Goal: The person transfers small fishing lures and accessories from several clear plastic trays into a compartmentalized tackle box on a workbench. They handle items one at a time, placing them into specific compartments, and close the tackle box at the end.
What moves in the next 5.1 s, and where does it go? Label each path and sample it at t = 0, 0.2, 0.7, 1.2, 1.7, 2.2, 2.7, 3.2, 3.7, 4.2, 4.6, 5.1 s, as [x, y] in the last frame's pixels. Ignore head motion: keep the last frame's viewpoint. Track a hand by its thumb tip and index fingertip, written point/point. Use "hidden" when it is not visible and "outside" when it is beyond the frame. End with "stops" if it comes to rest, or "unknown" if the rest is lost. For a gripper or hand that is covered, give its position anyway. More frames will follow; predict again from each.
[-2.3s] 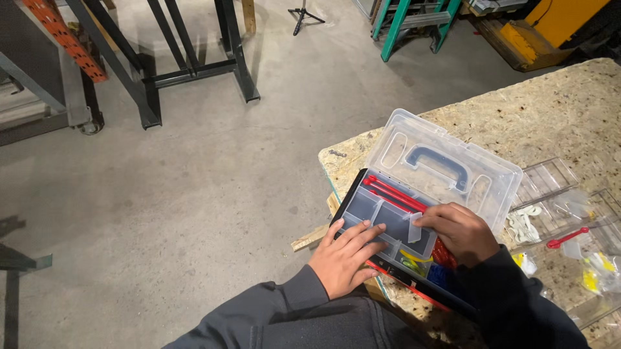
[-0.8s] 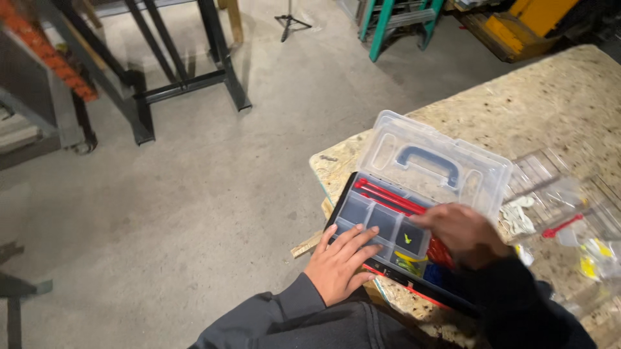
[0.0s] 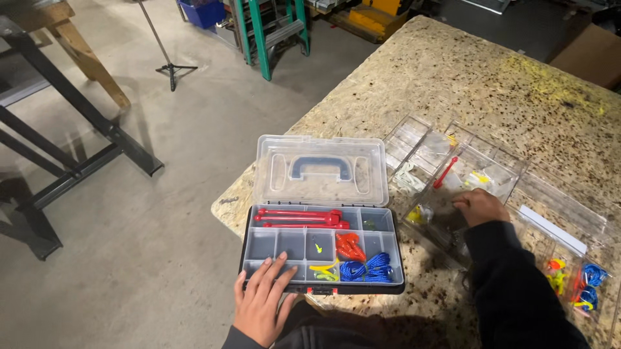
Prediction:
small clear plastic bag: [444, 202] [442, 214] hidden hidden hidden hidden hidden hidden hidden hidden hidden hidden
small white jig head: hidden hidden hidden hidden hidden hidden hidden [366, 236] [327, 256] stops
left hand: [292, 294]/[291, 270] [296, 293]/[293, 267] [301, 296]/[300, 270] [296, 302]/[292, 272] [295, 300]/[294, 270] [288, 293]/[291, 268] [298, 285]/[297, 264] [306, 296]/[294, 265] [306, 301]/[288, 270] [307, 297]/[290, 265] [308, 290]/[294, 258] [311, 289]/[296, 258]
right hand: [451, 207]/[449, 204] [448, 216]/[447, 212] [460, 240]/[448, 226] [445, 233]/[448, 229] [453, 235]/[451, 233] [460, 234]/[454, 230] [461, 227]/[455, 221] [359, 254]/[348, 255] [379, 239]/[367, 225] [452, 245]/[455, 242] [451, 248]/[456, 250] [447, 253]/[452, 247]

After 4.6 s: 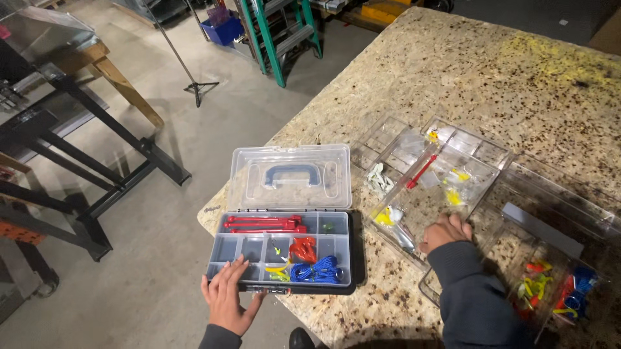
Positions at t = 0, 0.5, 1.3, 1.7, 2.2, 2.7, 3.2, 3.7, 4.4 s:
small black jig head: hidden hidden [420, 243] [296, 245] [274, 261] stops
silver spoon lure: [405, 238] [405, 238] [405, 238] [405, 238] [405, 238] [405, 238] [405, 238] [404, 244] [284, 257]
left hand: [265, 296]/[251, 267] [268, 295]/[251, 267] [263, 298]/[252, 270] [255, 303]/[243, 276] [245, 304]/[237, 276] [255, 299]/[244, 271] [257, 303]/[245, 276] [256, 302]/[244, 275] [246, 308]/[238, 279]
right hand: [421, 256]/[427, 257] [418, 260]/[426, 254] [415, 225]/[420, 230] [290, 255]/[295, 248] [277, 252]/[280, 253] [416, 248]/[418, 249] [405, 255]/[419, 256] [413, 254]/[414, 251] [282, 266]/[291, 268]

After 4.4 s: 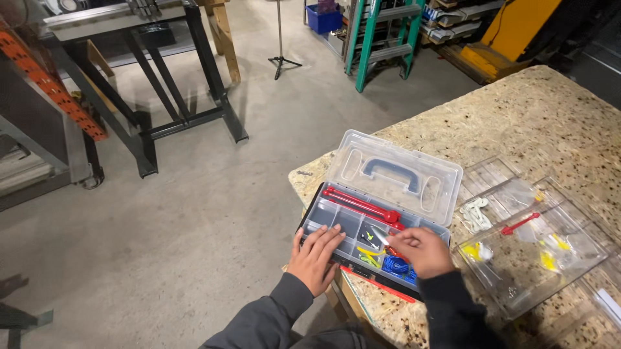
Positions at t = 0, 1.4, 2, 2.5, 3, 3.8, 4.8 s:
small yellow jig head: hidden hidden hidden hidden [558, 236] [556, 244] [368, 239]
left hand: [335, 263]/[343, 234] [336, 262]/[342, 234] [336, 266]/[338, 235] [342, 265]/[343, 234] [342, 266]/[343, 233] [348, 266]/[349, 233] [333, 265]/[340, 236]
right hand: [386, 240]/[392, 246] [382, 232]/[381, 229] [436, 215]/[433, 210] [561, 245]/[556, 238] [556, 243]/[551, 244] [557, 248]/[562, 252] [369, 242]/[371, 240]

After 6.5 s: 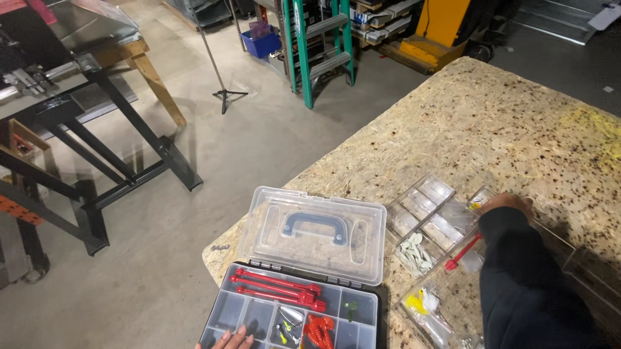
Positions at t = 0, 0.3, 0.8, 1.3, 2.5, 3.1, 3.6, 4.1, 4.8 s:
yellow spoon lure with red dots: [475, 205] [475, 205] [477, 206] [500, 189] [290, 320] [290, 327] stops
left hand: outside/[257, 333] outside/[252, 332] outside/[253, 331] outside/[255, 326] outside outside/[242, 343] outside/[254, 331] stops
right hand: [478, 208]/[491, 208] [477, 210]/[485, 207] [473, 213]/[479, 211] [508, 194]/[512, 196] [275, 327]/[277, 313] [447, 241]/[446, 225] [482, 205]/[487, 206] [477, 204]/[477, 202] [476, 203]/[478, 204]

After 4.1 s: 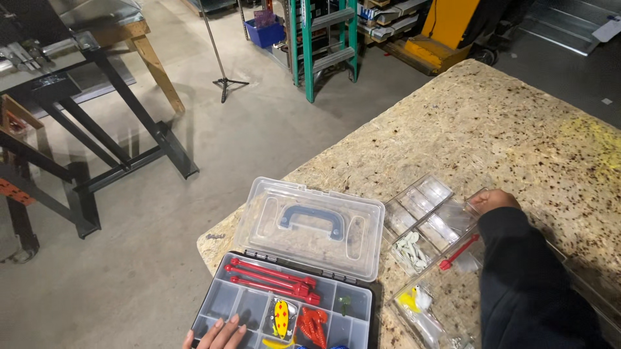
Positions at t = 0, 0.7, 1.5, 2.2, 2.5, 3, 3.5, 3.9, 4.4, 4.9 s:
second yellow spoon lure: hidden hidden hidden hidden [480, 208] [363, 255] [274, 327] stops
left hand: [237, 347]/[243, 324] [242, 344]/[242, 323] outside/[241, 330] outside/[241, 327] outside/[246, 325] outside/[242, 331] outside outside unknown
right hand: [473, 207]/[473, 205] [472, 206]/[474, 208] [492, 207]/[494, 215] [476, 216]/[478, 216] [482, 208]/[481, 208] [338, 286]/[336, 274] [304, 302]/[303, 298] [495, 244]/[487, 245] [487, 210]/[482, 206] [488, 218]/[490, 223]

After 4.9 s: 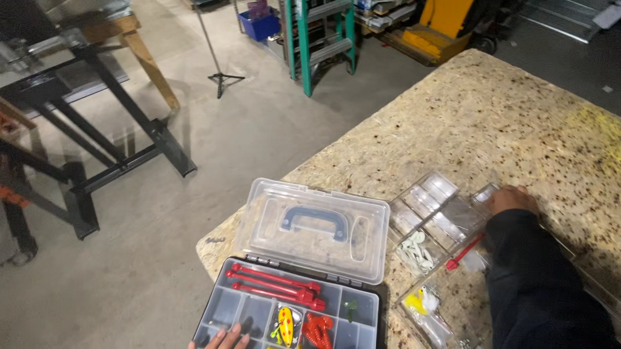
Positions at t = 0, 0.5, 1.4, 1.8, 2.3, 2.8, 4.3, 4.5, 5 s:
small hook with red tab: [488, 201] [490, 205] [284, 331] hidden hidden hidden hidden hidden hidden
left hand: outside/[251, 325] outside/[250, 324] outside/[209, 340] outside/[226, 331] outside/[230, 332] outside/[237, 335] outside outside/[247, 347] outside
right hand: [494, 208]/[496, 213] [492, 207]/[503, 207] [258, 332]/[256, 328] outside outside outside outside outside outside/[264, 347]

